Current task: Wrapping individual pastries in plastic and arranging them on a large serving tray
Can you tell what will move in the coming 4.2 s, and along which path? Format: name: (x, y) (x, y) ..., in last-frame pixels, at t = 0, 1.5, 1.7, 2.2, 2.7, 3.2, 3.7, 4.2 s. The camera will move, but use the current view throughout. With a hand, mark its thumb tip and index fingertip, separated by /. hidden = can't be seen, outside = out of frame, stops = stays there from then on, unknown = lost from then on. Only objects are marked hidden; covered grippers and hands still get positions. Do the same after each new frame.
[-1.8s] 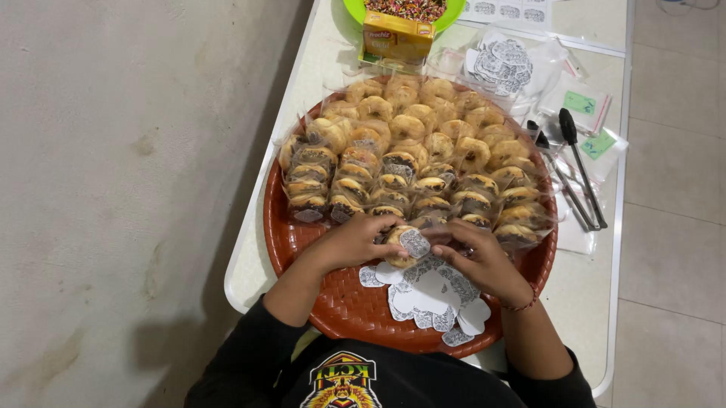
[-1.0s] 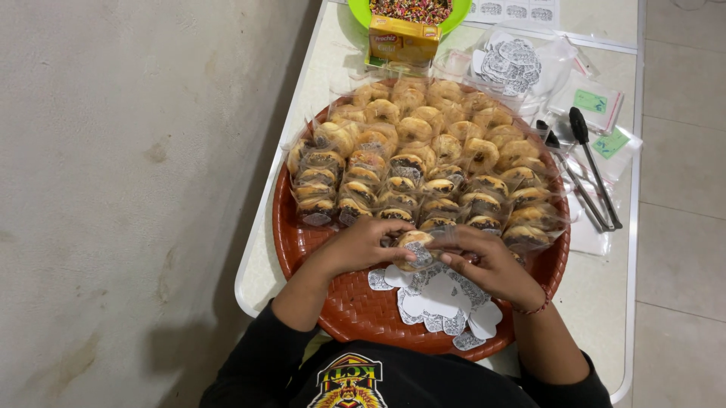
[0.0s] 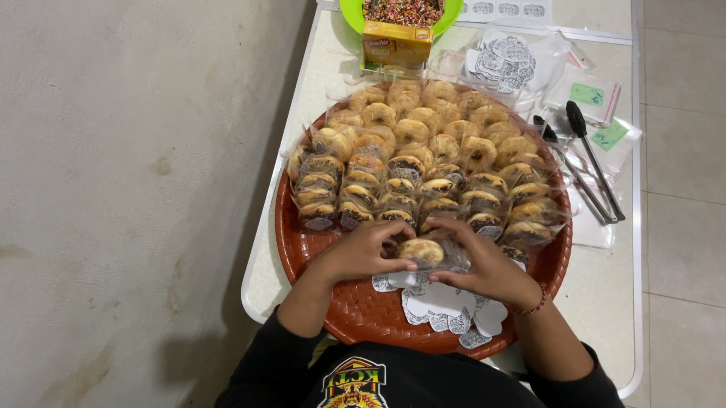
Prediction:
plain donut in clear wrapper: (421, 253) (480, 163) stops
chocolate donut in clear wrapper: (518, 176) hidden hidden (518, 175) (531, 159) (571, 137) (407, 263) (405, 258)
left hand: (413, 268)/(415, 239) (412, 276)/(414, 253) (412, 275)/(413, 254) (408, 277)/(413, 261) (407, 276)/(413, 259) (408, 277)/(414, 260) (408, 302)/(422, 259) (407, 276)/(410, 255)
right hand: (430, 279)/(427, 222) (498, 159)/(490, 142) (498, 163)/(491, 148) (535, 170)/(540, 160) (569, 156)/(566, 154) (613, 137)/(614, 137) (419, 267)/(427, 269) (453, 309)/(451, 273)

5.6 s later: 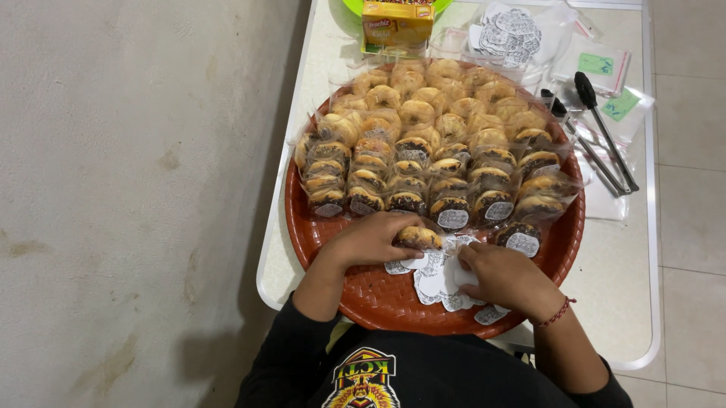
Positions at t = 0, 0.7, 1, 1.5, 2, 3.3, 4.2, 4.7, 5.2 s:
printed white paper label: (466, 263) (461, 220) (458, 228) (451, 227) (441, 236) (435, 237) (426, 241) (423, 242) (427, 253)
left hand: (424, 257)/(424, 234) (417, 259)/(423, 232) (421, 258)/(425, 227) (421, 257)/(426, 222) (421, 257)/(426, 222) (424, 255)/(428, 219) (424, 255)/(428, 220) (422, 256)/(427, 223) (425, 267)/(425, 230)
right hand: (466, 292)/(463, 260) (465, 217)/(460, 212) (457, 227)/(453, 218) (461, 227)/(457, 211) (455, 235)/(448, 220) (473, 218)/(450, 233) (462, 233)/(441, 239) (455, 239)/(435, 239) (435, 271)/(433, 210)

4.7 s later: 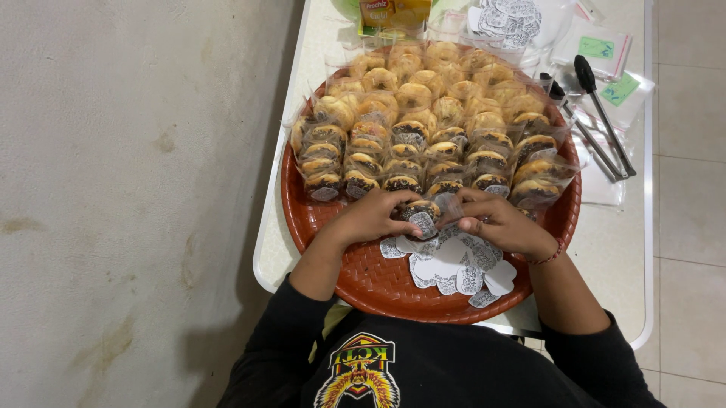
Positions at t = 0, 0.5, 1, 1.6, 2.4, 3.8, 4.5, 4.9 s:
chocolate donut in clear wrapper: (421, 215) (422, 224) (541, 173) (591, 97) (564, 124) (530, 136) stops
labeled chocolate donut in clear wrapper: hidden (512, 230) (512, 230) (512, 230) (512, 230) (508, 236) (535, 194) (537, 192)
printed white paper label: (422, 224) (426, 235) (501, 175) (588, 106) hidden hidden hidden hidden
left hand: (422, 238)/(426, 206) (424, 249)/(425, 213) (447, 263)/(457, 231) (549, 214)/(580, 130) (552, 173)/(579, 171) (481, 228)/(497, 221) (542, 209)/(546, 207) (526, 211)/(543, 192)
right hand: (455, 221)/(435, 221) (434, 253)/(433, 193) (563, 200)/(570, 153) (605, 113)/(612, 80) (587, 136)/(580, 111) (526, 250)/(538, 236) (546, 225)/(560, 215) (542, 225)/(560, 214)

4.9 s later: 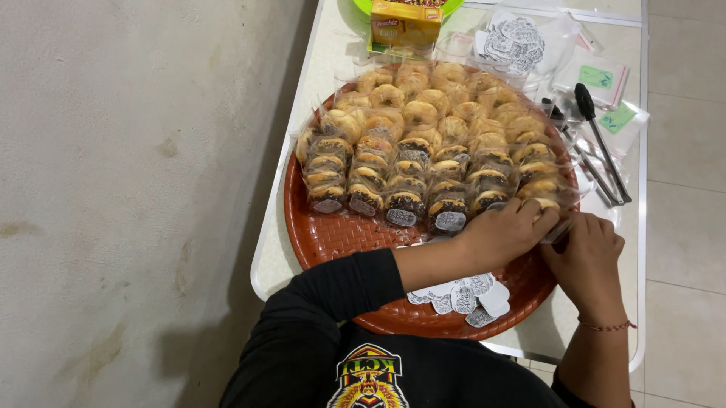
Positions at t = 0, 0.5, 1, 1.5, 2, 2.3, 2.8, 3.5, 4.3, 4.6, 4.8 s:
chocolate donut in clear wrapper: (532, 141) (532, 141) (532, 141) (532, 141) (534, 137) (534, 137) (559, 116) (441, 247) (411, 228) stops
labeled chocolate donut in clear wrapper: (541, 211) (532, 224) stops
left hand: (528, 229)/(546, 212) (458, 236)/(495, 217) (407, 270)/(418, 249) (416, 260)/(414, 248) (420, 247)/(415, 240) (420, 247)/(413, 241) (417, 245)/(414, 239) (436, 267)/(432, 243) (405, 244)/(406, 224) stops
right hand: (542, 243)/(560, 233) (551, 256)/(572, 230) (474, 275)/(467, 265) (571, 118)/(560, 113) (566, 107)/(558, 108) (564, 120)/(554, 121) (593, 102)/(595, 96) (447, 243)/(443, 234) (438, 264)/(441, 245) (437, 265)/(442, 243) (442, 256)/(441, 243)

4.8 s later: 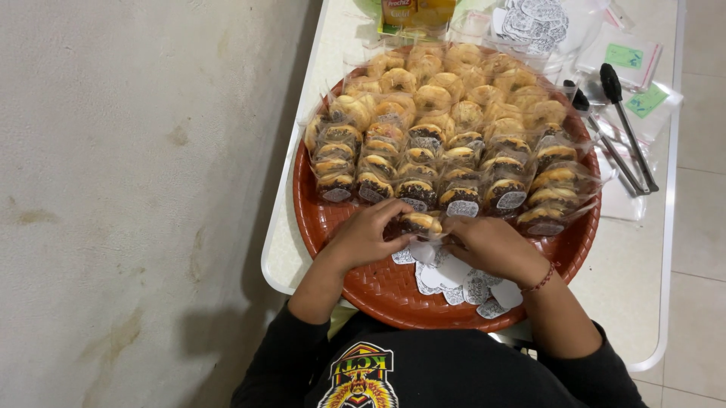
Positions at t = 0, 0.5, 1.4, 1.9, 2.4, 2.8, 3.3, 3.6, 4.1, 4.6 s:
chocolate donut in clear wrapper: (419, 226) (416, 225) (415, 237) (419, 239) (421, 240) (421, 227) (419, 215) stops
printed white paper label: hidden hidden (460, 228) (457, 235) (442, 244) (438, 229) (436, 216) (431, 219) stops
left hand: (411, 239)/(415, 218) (410, 241)/(412, 218) (409, 248)/(411, 228) (411, 252)/(413, 225) (414, 252)/(418, 226) (410, 245)/(413, 216) (408, 231)/(407, 205) stops
right hand: (449, 251)/(449, 238) (463, 236)/(462, 237) (473, 219)/(464, 213) (467, 228)/(459, 196) (457, 241)/(449, 202) (474, 214)/(468, 210) (476, 211)/(445, 206) (470, 218)/(442, 215) (468, 220)/(443, 215) (464, 225)/(443, 218)

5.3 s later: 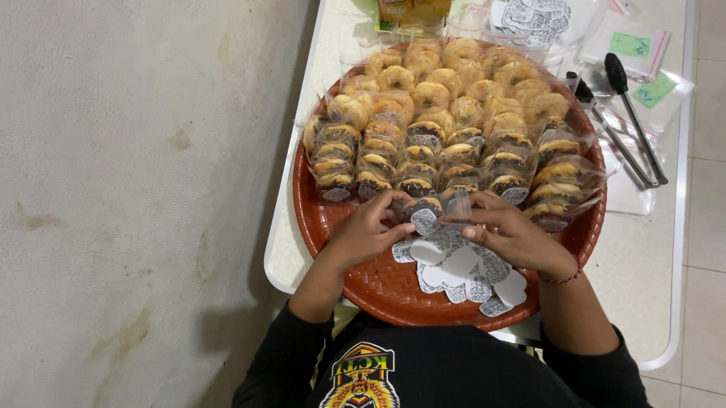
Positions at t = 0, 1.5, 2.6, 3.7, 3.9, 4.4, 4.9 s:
chocolate donut in clear wrapper: (422, 213) (642, 100) hidden (558, 118) stops
printed white paper label: (424, 221) (631, 109) hidden hidden hidden hidden hidden
left hand: (413, 227)/(411, 201) (555, 113)/(566, 118) (575, 136)/(580, 139) (511, 126)/(554, 107) (498, 208)/(504, 199) (464, 247)/(476, 229) (465, 250)/(467, 243)
right hand: (462, 231)/(445, 222) (641, 111)/(669, 88) (603, 109)/(587, 90) (616, 226)/(612, 209) (548, 258)/(535, 242) (550, 235)/(536, 227) (529, 266)/(521, 251)

